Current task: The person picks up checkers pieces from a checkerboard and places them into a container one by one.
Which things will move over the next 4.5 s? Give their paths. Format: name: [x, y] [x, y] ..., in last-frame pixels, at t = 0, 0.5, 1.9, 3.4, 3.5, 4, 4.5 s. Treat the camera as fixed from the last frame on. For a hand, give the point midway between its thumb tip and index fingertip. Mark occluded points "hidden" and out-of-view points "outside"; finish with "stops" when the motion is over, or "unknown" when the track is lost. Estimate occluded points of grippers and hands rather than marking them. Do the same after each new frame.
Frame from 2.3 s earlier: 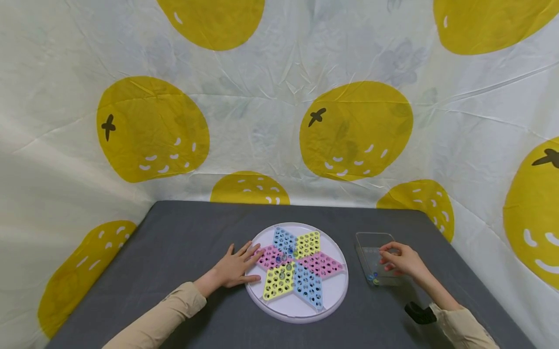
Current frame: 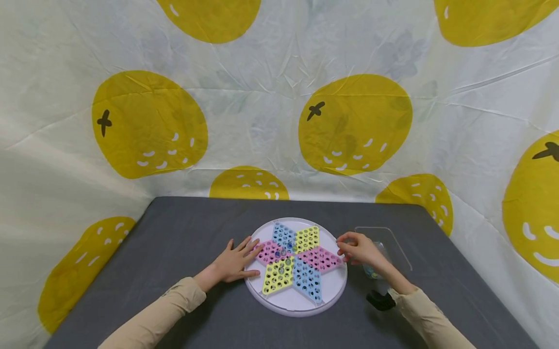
right hand: [343, 245] [331, 247] [302, 250] [300, 251] [299, 251] [301, 252] [305, 252]

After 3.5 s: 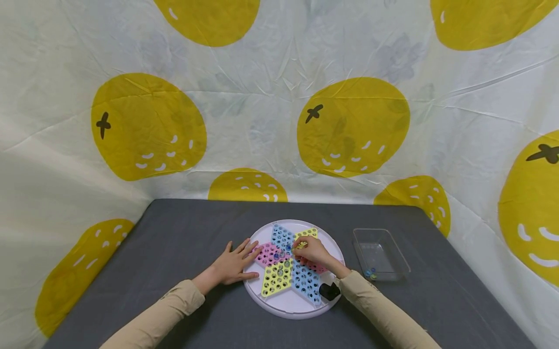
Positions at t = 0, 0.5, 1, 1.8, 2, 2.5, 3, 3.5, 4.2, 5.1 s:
yellow glass marble: [293, 251] [294, 251] [297, 251] [312, 253] [317, 253] [329, 254] [345, 253] [364, 253] [378, 251] [365, 257]
right hand: [298, 253] [299, 253] [304, 254] [318, 256] [323, 256] [335, 257] [350, 256] [371, 254] [386, 254] [391, 252]

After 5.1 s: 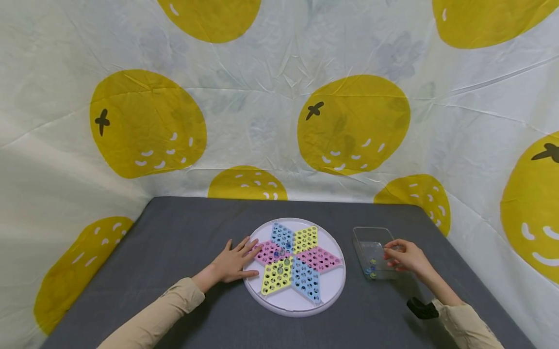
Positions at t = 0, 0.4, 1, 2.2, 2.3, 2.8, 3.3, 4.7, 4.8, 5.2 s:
right hand: [391, 251] [387, 250] [376, 247] [324, 269] [320, 269] [309, 270] [299, 270] [295, 267] stops

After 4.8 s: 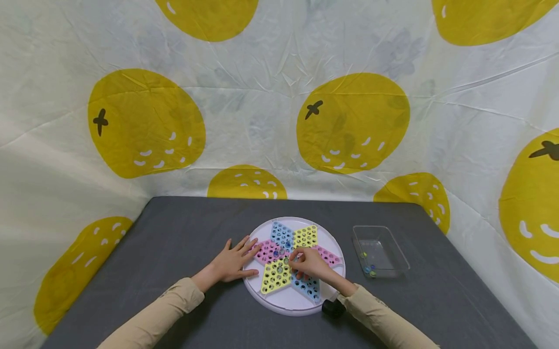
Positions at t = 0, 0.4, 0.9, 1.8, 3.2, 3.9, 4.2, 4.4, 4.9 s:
green glass marble: [286, 261] [286, 261] [286, 261] [286, 260] [307, 259] [331, 258] [341, 255] [348, 253] [360, 249]
right hand: [295, 265] [293, 264] [292, 264] [292, 264] [313, 264] [338, 259] [348, 257] [353, 256] [366, 251]

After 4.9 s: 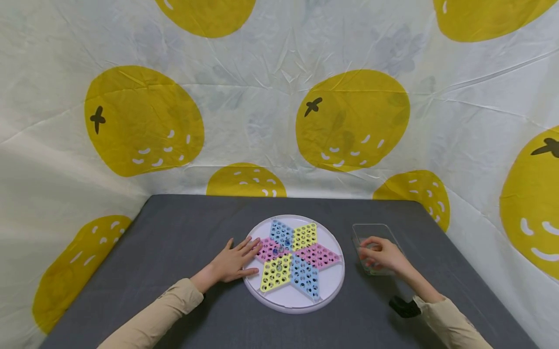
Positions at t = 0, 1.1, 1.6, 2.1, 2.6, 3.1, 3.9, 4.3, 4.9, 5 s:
green glass marble: [359, 247] [386, 244] [377, 266] stops
right hand: [366, 250] [391, 246] [395, 247] [394, 246] [391, 246] [379, 246] [342, 244] [327, 243] [308, 242] [305, 242]

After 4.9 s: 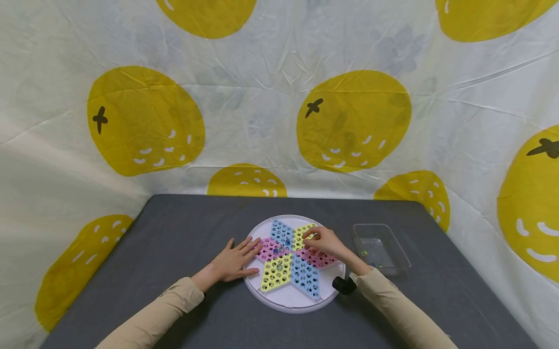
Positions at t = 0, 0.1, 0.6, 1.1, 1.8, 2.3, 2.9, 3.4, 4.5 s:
blue glass marble: [287, 242] [287, 242] [287, 242] [287, 242] [288, 243] [287, 242] [288, 242] [289, 242] [305, 243]
right hand: [309, 242] [306, 242] [295, 243] [292, 244] [292, 244] [292, 244] [292, 244] [293, 245] [311, 247]

